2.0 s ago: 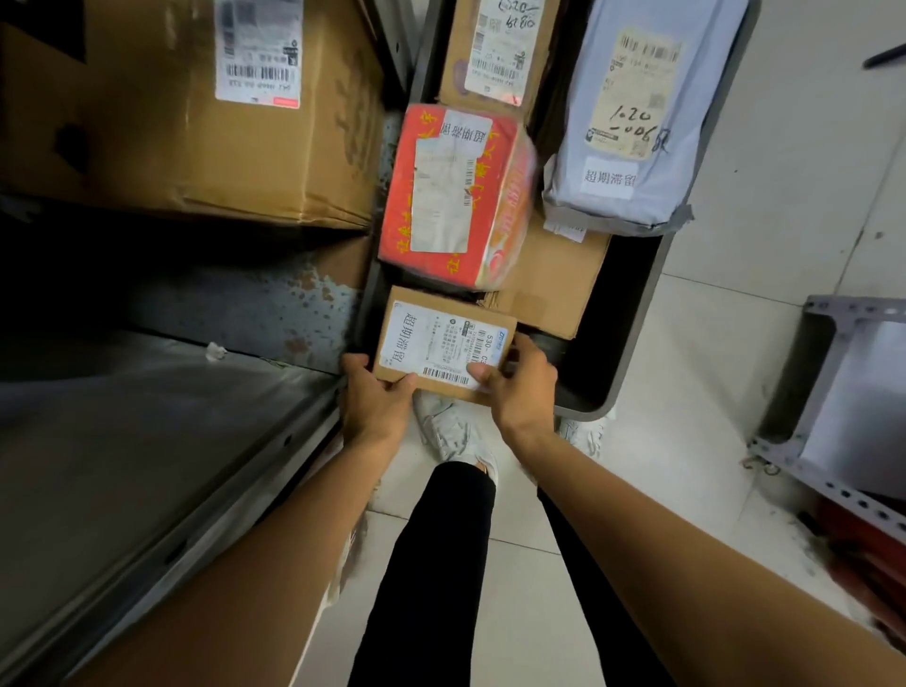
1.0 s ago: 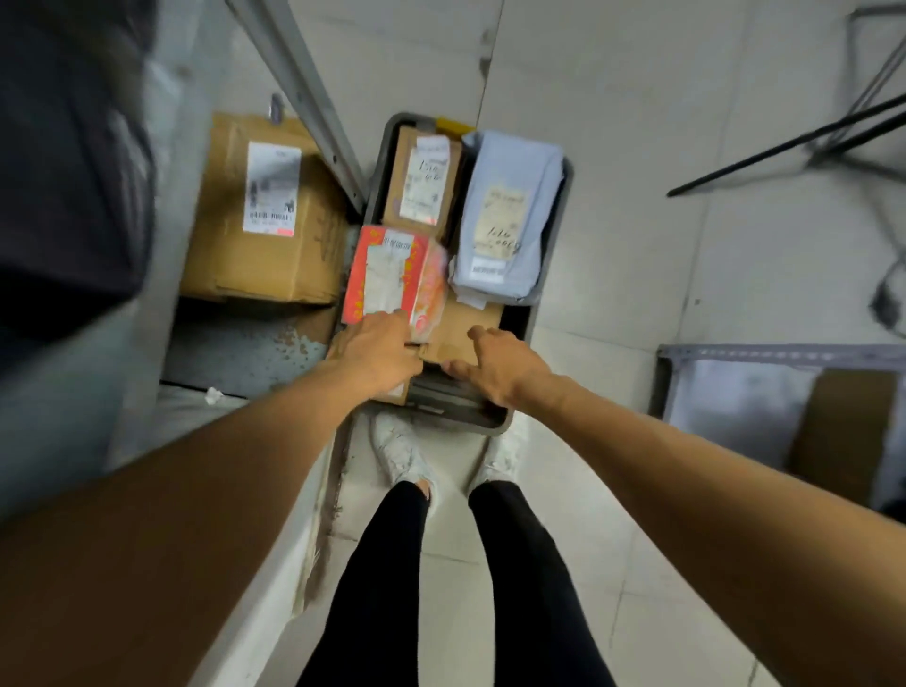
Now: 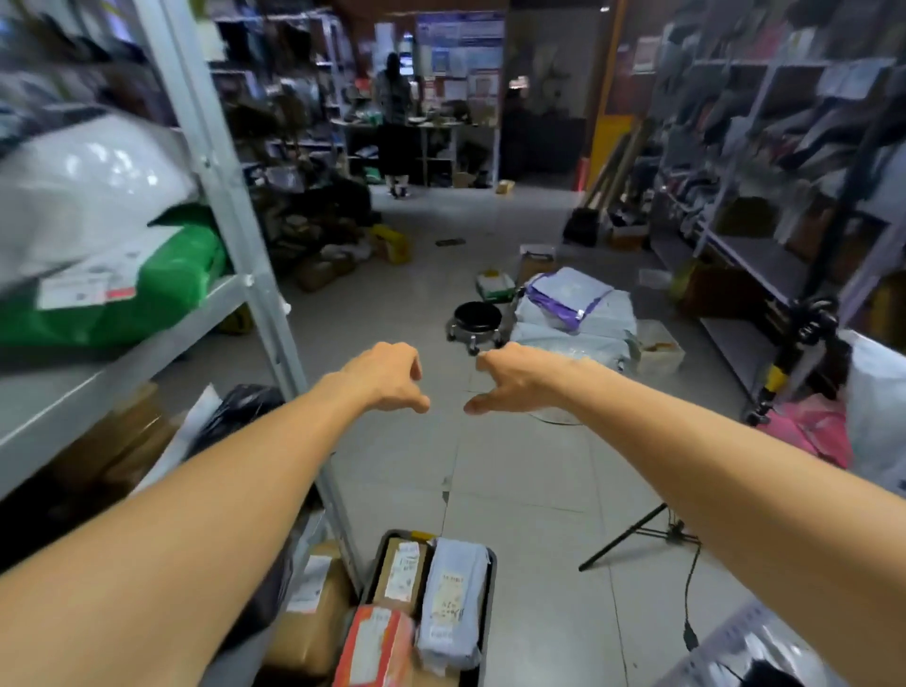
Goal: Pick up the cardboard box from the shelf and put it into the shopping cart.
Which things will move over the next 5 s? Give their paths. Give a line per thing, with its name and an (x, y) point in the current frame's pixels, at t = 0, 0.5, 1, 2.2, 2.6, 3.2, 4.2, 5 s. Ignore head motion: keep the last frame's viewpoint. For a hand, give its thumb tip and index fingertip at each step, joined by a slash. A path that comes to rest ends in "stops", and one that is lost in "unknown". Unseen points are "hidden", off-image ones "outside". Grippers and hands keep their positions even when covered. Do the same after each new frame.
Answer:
left hand: (428, 406)/(416, 376) outside/(89, 621) unknown
right hand: (462, 407)/(488, 377) (187, 643)/(210, 555) unknown

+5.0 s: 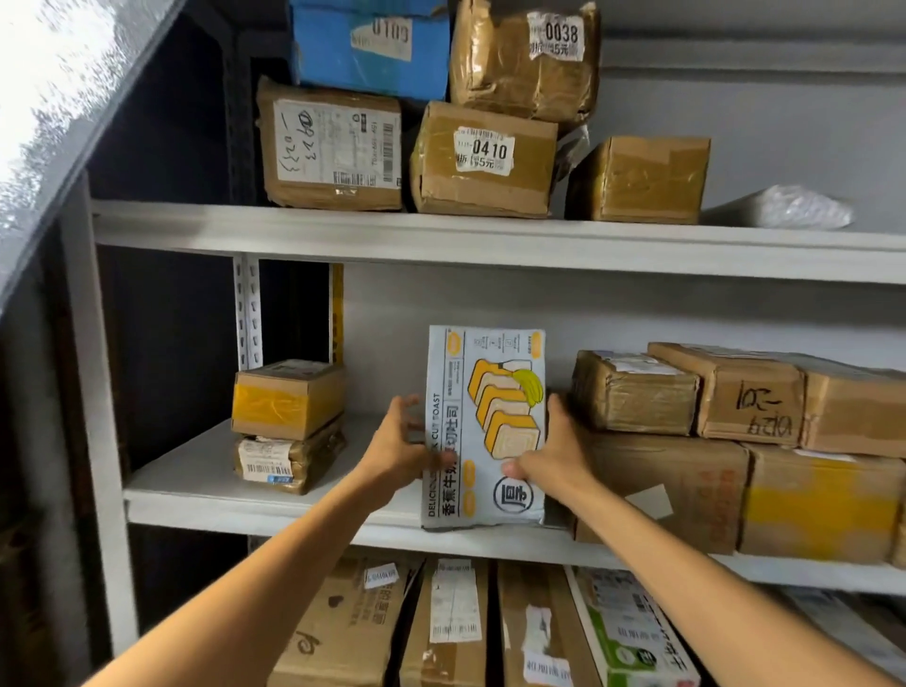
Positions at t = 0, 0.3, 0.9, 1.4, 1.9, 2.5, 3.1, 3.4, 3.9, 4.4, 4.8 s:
light blue toast carton: (484, 426) (483, 402) (469, 404) (434, 424) (428, 387) (408, 428) (386, 431) stops
left hand: (450, 462)/(431, 408) (438, 464)/(421, 385) (467, 473)/(448, 383) (378, 449)/(385, 421) (352, 329)/(418, 351) (403, 458)/(383, 417) (377, 451)/(354, 423) (375, 449)/(351, 430) (407, 444)/(397, 384) (582, 427)/(566, 373) (631, 387)/(600, 358)
right hand: (501, 466)/(523, 408) (497, 461)/(528, 424) (524, 463)/(530, 428) (499, 439)/(456, 374) (499, 334)/(464, 353) (440, 476)/(451, 399) (416, 469)/(419, 410) (413, 470)/(422, 408) (430, 471)/(444, 427) (602, 418)/(596, 368) (644, 374)/(645, 331)

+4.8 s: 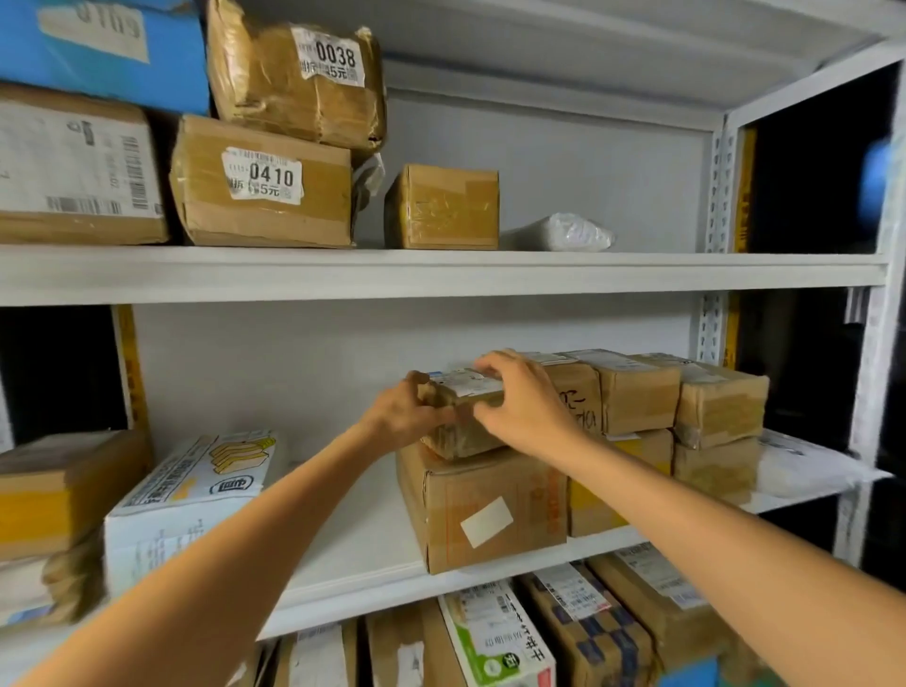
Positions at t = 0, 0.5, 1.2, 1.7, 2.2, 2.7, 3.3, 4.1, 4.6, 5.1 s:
small tape-wrapped cardboard box with blue-marked label: (462, 412) (464, 407) (400, 407) (381, 421) (324, 385) (251, 434) (198, 450) (205, 443) stops
cardboard box with handwritten 1029-201: (566, 390) (566, 390) (566, 390) (566, 390) (566, 390) (566, 390) (566, 390) (566, 390) (566, 390) (534, 397)
left hand: (462, 410)/(434, 382) (442, 400)/(409, 394) (373, 443)/(352, 393) (383, 458)/(337, 401) (270, 370)/(314, 404) (236, 472)/(214, 415) (192, 442)/(168, 410) (312, 428)/(312, 379) (501, 433)/(482, 411) (556, 377)/(518, 377)
right hand: (469, 398)/(466, 355) (468, 393)/(490, 375) (427, 447)/(454, 366) (430, 408)/(420, 385) (380, 362)/(372, 368) (268, 453)/(302, 405) (201, 459)/(217, 424) (362, 448)/(381, 412) (558, 423)/(569, 397) (579, 400)/(599, 391)

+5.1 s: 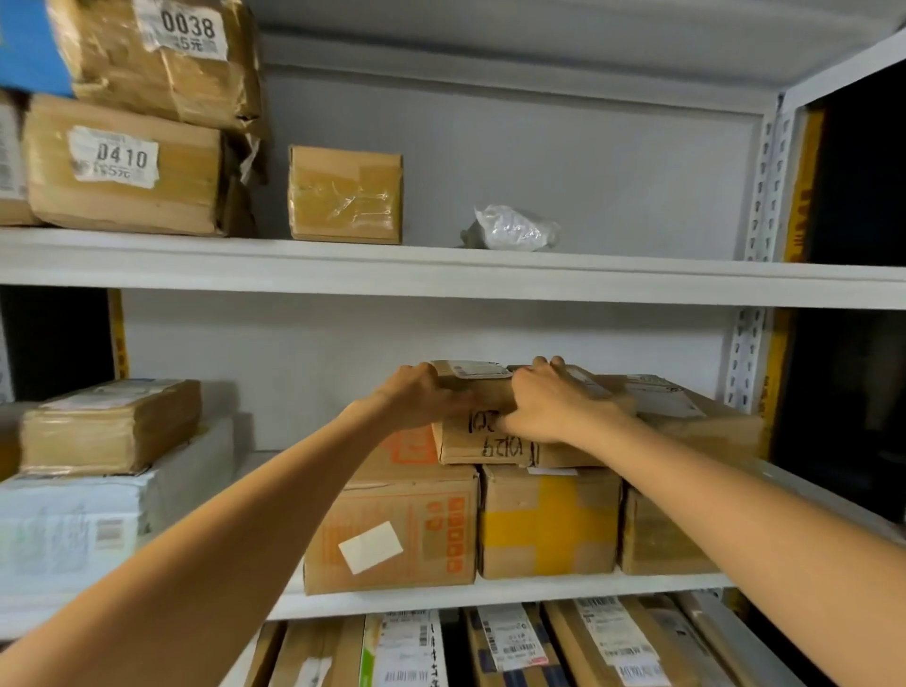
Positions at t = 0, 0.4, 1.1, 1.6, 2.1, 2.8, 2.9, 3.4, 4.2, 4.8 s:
cardboard box with handwritten 1029-201: (481, 412) (465, 406) (456, 392) (560, 404) hidden hidden hidden hidden hidden hidden
left hand: (474, 393)/(443, 389) (450, 401)/(432, 390) (429, 452)/(418, 369) (519, 466)/(497, 374) unknown
right hand: (496, 423)/(522, 414) (471, 360)/(489, 371) (457, 419)/(468, 383) (570, 475)/(586, 398) unknown

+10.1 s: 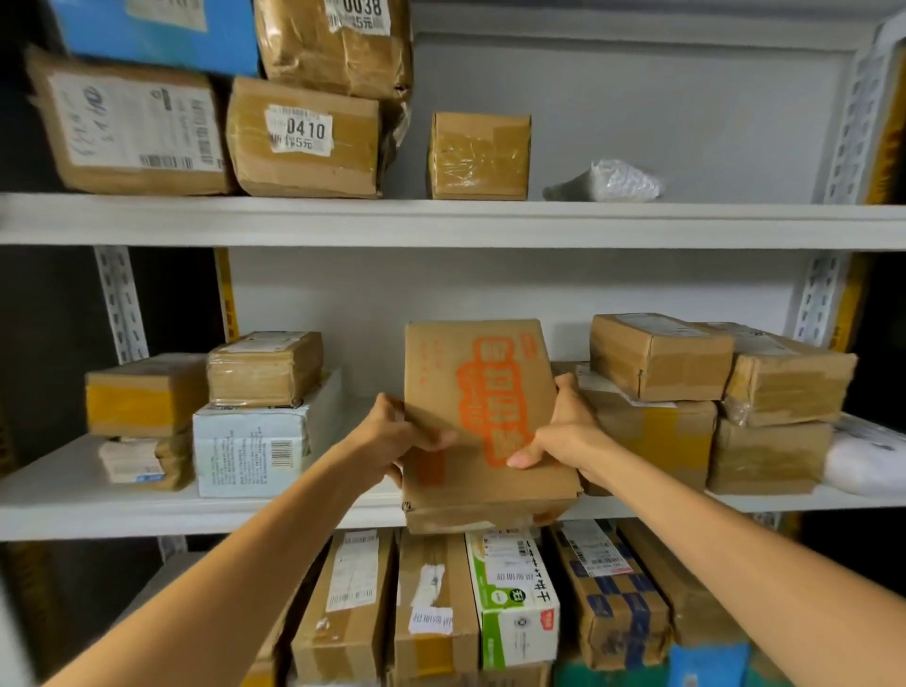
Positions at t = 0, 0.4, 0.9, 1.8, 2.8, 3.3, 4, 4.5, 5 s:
large cardboard box with orange print: (484, 425) (473, 409) (497, 419) (472, 354) (433, 414) (414, 428) (379, 422) stops
left hand: (452, 446)/(418, 413) (423, 459)/(407, 379) (494, 466)/(426, 361) (344, 356)/(405, 373) (393, 428)/(375, 383) (380, 418)/(362, 398) (410, 415)/(399, 384) (562, 410)/(545, 376) (661, 368)/(620, 346)
right hand: (511, 462)/(546, 393) (501, 451)/(539, 401) (570, 396)/(561, 386) (590, 306)/(539, 322) (471, 411)/(478, 376) (447, 411)/(447, 394) (428, 448)/(449, 416) (606, 443)/(622, 403) (745, 388)/(754, 355)

